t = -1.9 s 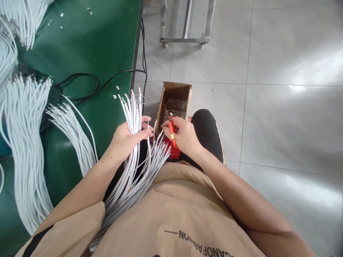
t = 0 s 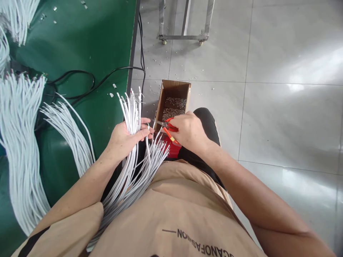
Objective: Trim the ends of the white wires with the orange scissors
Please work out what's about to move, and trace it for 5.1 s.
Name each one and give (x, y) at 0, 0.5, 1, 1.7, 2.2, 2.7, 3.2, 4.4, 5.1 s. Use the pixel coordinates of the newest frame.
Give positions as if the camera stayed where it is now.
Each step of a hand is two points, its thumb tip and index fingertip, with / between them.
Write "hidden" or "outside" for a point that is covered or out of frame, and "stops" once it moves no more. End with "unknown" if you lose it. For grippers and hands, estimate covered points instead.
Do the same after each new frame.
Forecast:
orange scissors: (167, 128) (176, 116) (151, 125) (170, 127) (158, 137) (160, 137) (163, 139) (167, 128) (172, 126)
left hand: (152, 128)/(149, 122) (149, 135)/(150, 117) (149, 138)/(152, 126) (149, 134)/(141, 127) (147, 135)/(140, 128) (147, 135)/(140, 128) (148, 137)/(142, 133) (150, 137)/(143, 129) (149, 134)/(141, 128)
right hand: (165, 127)/(172, 134) (160, 115)/(160, 116) (140, 123)/(147, 129) (155, 126)/(162, 135) (156, 138)/(165, 144) (158, 138)/(168, 144) (164, 141)/(171, 146) (151, 132)/(150, 132) (156, 124)/(156, 129)

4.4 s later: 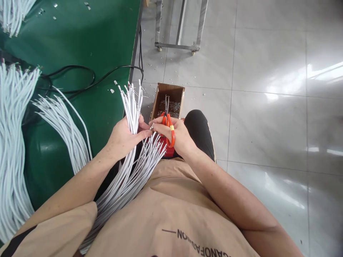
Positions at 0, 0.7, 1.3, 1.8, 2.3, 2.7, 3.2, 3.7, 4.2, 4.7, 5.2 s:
orange scissors: (168, 123) (173, 120) (156, 117) (165, 119) (158, 124) (158, 126) (159, 127) (161, 116) (165, 116) (172, 115) (168, 102)
bundle of white wires: (131, 153) (130, 152) (135, 150) (129, 150) (128, 150) (129, 150) (130, 151) (131, 150) (132, 150) (131, 149) (135, 147)
left hand: (151, 132)/(144, 124) (150, 129)/(141, 124) (149, 125)/(149, 124) (150, 125)/(141, 119) (148, 124)/(138, 117) (148, 124)/(140, 118) (148, 125)/(140, 119) (152, 129)/(142, 120) (151, 127)/(142, 120) (150, 124)/(143, 118) (148, 120)/(145, 121)
right hand: (153, 125)/(150, 126) (158, 118)/(157, 123) (149, 115)/(150, 118) (150, 116)/(151, 120) (155, 124)/(162, 130) (156, 128)/(166, 134) (157, 127)/(163, 132) (152, 121)/(150, 120) (152, 120)/(151, 121) (159, 110)/(159, 116) (153, 98)/(150, 100)

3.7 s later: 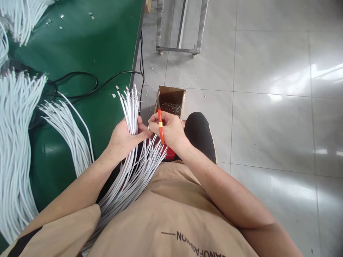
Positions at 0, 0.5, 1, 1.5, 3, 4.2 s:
orange scissors: (160, 120) (165, 120) (171, 118) (167, 106) (170, 125) (184, 116)
bundle of white wires: (131, 153) (132, 153) (131, 152) (135, 150) (139, 154) (144, 156)
left hand: (152, 132)/(142, 124) (151, 130)/(143, 123) (150, 128)/(143, 121) (148, 124)/(145, 125) (162, 122)/(153, 113) (168, 125)/(159, 118)
right hand: (152, 125)/(150, 124) (152, 123)/(151, 125) (159, 114)/(158, 120) (152, 102)/(150, 105) (169, 127)/(176, 131) (173, 118)/(168, 120)

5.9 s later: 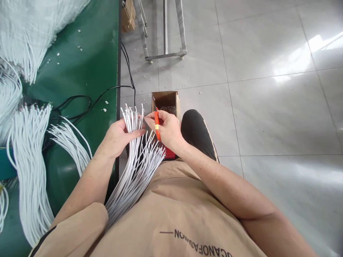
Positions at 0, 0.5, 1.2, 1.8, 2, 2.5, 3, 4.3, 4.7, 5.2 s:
orange scissors: (157, 120) (159, 111) (156, 126) (156, 127) (155, 128) (162, 125) (158, 121) (169, 118) (159, 121) (158, 128)
left hand: (146, 130)/(143, 118) (145, 127)/(141, 122) (145, 125)/(138, 120) (144, 126)/(139, 122) (144, 125)/(139, 121) (145, 125)/(140, 121) (150, 130)/(143, 123) (146, 128)/(145, 121) (148, 130)/(141, 122) (145, 129)/(135, 123)
right hand: (148, 118)/(148, 122) (141, 112)/(148, 117) (153, 126)/(160, 129) (156, 129)/(161, 131) (156, 130)/(162, 134) (152, 128)/(155, 131) (149, 125)/(151, 126) (156, 116)/(156, 116) (144, 122)/(146, 124) (152, 126)/(155, 131)

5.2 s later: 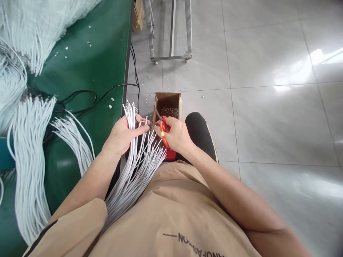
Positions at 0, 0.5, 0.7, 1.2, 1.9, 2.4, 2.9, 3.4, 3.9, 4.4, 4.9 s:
orange scissors: (162, 128) (157, 131) (157, 131) (158, 131) (168, 120) (161, 127) (168, 120) (161, 125) (159, 130) stops
left hand: (150, 128)/(140, 122) (151, 128)/(142, 120) (150, 128)/(143, 119) (151, 128)/(144, 118) (152, 128)/(146, 119) (153, 129)/(143, 118) (149, 128)/(148, 119) (149, 130)/(147, 125) (150, 129)/(141, 123) (149, 128)/(142, 124) (147, 128)/(143, 125)
right hand: (157, 126)/(159, 131) (156, 132)/(162, 136) (156, 132)/(162, 137) (158, 132)/(163, 134) (153, 123)/(151, 124) (151, 125)/(155, 130) (159, 119)/(156, 118) (151, 126)/(151, 130) (157, 131)/(163, 136) stops

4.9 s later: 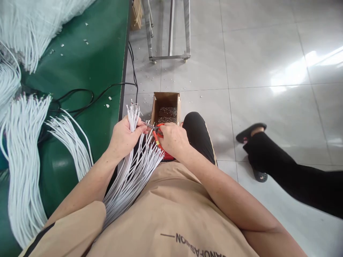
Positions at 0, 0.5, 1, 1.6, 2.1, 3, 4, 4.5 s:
orange scissors: (157, 131) (166, 122) (161, 129) (169, 117) (162, 118) (155, 124) (158, 128) (166, 117)
left hand: (146, 127)/(141, 125) (151, 127)/(142, 127) (150, 130)/(143, 126) (147, 123)/(149, 122) (147, 124)/(135, 125) (146, 122)/(135, 122) (147, 123)/(136, 124) (151, 127)/(139, 127)
right hand: (156, 133)/(161, 137) (151, 125)/(152, 127) (149, 130)/(156, 132) (157, 115)/(155, 115) (147, 117)/(152, 123) (153, 125)/(160, 130) (158, 128)/(163, 132) (149, 119)/(152, 125)

